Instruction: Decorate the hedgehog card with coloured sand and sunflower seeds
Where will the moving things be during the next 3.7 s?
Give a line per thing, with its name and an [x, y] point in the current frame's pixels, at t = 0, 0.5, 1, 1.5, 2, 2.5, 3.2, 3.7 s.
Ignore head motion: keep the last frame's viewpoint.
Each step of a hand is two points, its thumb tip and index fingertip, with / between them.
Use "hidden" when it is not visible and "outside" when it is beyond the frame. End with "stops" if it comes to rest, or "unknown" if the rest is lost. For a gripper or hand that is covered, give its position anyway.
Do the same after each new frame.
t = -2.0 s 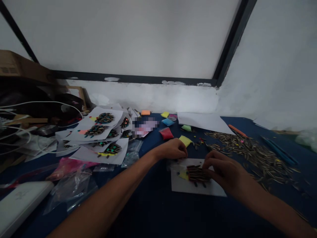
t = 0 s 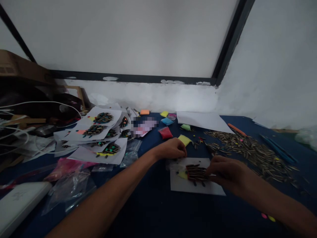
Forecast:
small clear zip bag: [172, 163] [172, 163] [172, 163] [172, 163] [172, 163] [189, 151] [204, 147] [206, 147]
left hand: [182, 156]/[186, 159] [183, 156]/[186, 159] [183, 156]/[186, 159] [183, 156]/[186, 159] [184, 156]/[186, 159] [191, 131]/[195, 142] [205, 139]/[205, 138] [204, 147]/[207, 142]
right hand: [207, 174]/[203, 177] [206, 172]/[206, 179] [204, 173]/[202, 179] [205, 175]/[200, 181] [206, 168]/[205, 175] [205, 159]/[214, 172] [207, 141]/[212, 152] [212, 141]/[215, 150]

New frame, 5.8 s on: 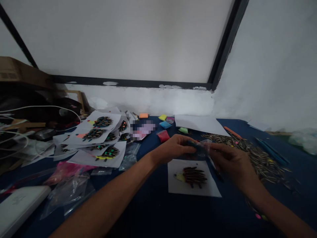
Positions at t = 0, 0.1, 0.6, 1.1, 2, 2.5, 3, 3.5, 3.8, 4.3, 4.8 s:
small clear zip bag: [199, 149] [200, 149] [199, 150] [197, 151] [194, 153] [195, 153] [186, 163] [185, 162] [185, 161] [186, 167] [184, 161]
left hand: [199, 150]/[204, 149] [201, 147]/[203, 151] [202, 149]/[202, 150] [202, 154]/[204, 149] [209, 154]/[200, 158] [195, 149]/[203, 143] [211, 153]/[209, 159] [207, 150]/[207, 155] [209, 151]/[203, 153] [209, 142]/[209, 160] [206, 139]/[215, 158]

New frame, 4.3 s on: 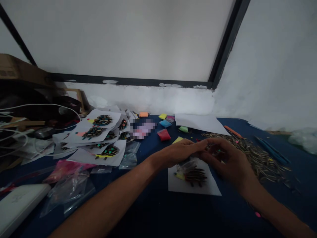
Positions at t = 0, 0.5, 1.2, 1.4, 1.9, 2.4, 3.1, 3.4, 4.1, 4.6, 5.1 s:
small clear zip bag: [186, 165] [185, 160] [185, 161] [185, 164] [185, 159] [187, 160] [197, 152] [195, 148] [177, 160] [176, 161] [181, 155]
left hand: [210, 140]/[210, 159] [206, 138]/[216, 156] [209, 139]/[214, 157] [209, 140]/[216, 159] [209, 152]/[207, 155] [207, 140]/[207, 154] [204, 149]/[204, 145] [197, 140]/[199, 140] [182, 150]/[185, 155] [181, 153]/[184, 158] [183, 146]/[190, 150]
right hand: [202, 151]/[205, 144] [202, 153]/[204, 142] [202, 153]/[204, 142] [202, 154]/[203, 145] [207, 149]/[210, 148] [208, 149]/[206, 150] [205, 146]/[205, 154] [205, 147]/[207, 155] [197, 188]/[191, 195] [196, 189]/[196, 196] [198, 164]/[197, 169]

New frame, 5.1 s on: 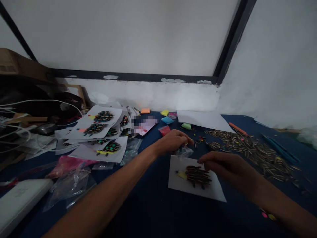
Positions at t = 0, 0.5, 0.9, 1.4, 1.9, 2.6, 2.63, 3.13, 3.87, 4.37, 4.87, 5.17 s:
small clear zip bag: [184, 153] [195, 150] [182, 147] [201, 153] [205, 149] [200, 149] [200, 149] [198, 152] [199, 152] [199, 156] [209, 152] [207, 148]
left hand: [186, 143]/[193, 147] [196, 143]/[200, 143] [186, 139]/[191, 143] [202, 151]/[208, 145] [204, 150]/[202, 148] [207, 145]/[204, 148] [208, 146]/[204, 148] [213, 146]/[205, 149] [213, 145]/[209, 149] [213, 147]/[211, 150] [207, 157]/[205, 152] [205, 142]/[202, 143]
right hand: [202, 162]/[200, 167] [201, 159]/[203, 166] [203, 159]/[207, 166] [204, 151]/[207, 158] [213, 144]/[219, 158] [205, 152]/[211, 163] [205, 152]/[211, 163] [206, 153]/[209, 162] [209, 151]/[212, 159] [208, 151]/[210, 159] [214, 145]/[214, 152] [214, 146]/[218, 155]

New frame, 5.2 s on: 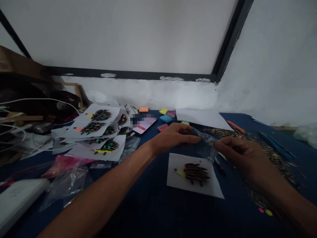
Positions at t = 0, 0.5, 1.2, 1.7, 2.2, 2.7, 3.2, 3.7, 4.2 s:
small clear zip bag: [205, 145] [205, 146] [170, 156] [172, 154] [173, 156] stops
left hand: [203, 139]/[200, 140] [203, 142]/[200, 143] [190, 148]/[191, 152] [187, 148]/[188, 151] stops
right hand: [213, 143]/[216, 152] [214, 143]/[215, 159] [206, 160]/[203, 161] [202, 171]/[199, 175] [201, 174]/[202, 180] [199, 174]/[194, 178] [199, 173]/[188, 177] [200, 173]/[194, 180] [200, 174]/[192, 179]

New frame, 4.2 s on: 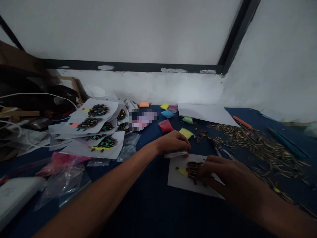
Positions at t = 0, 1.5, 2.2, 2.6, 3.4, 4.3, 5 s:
small clear zip bag: [176, 154] [206, 144] [207, 145] [206, 147] [204, 148] [207, 148] [217, 146]
left hand: [190, 148]/[191, 151] [212, 138]/[205, 140] [212, 140]/[211, 143] [212, 142]/[212, 146] [210, 143]/[209, 148] [212, 143]/[211, 148] [224, 148]/[218, 151]
right hand: [204, 174]/[195, 179] [218, 138]/[224, 157] [218, 139]/[221, 156] [214, 142]/[215, 155] [209, 147]/[211, 154] [211, 145]/[212, 155] [220, 141]/[223, 151]

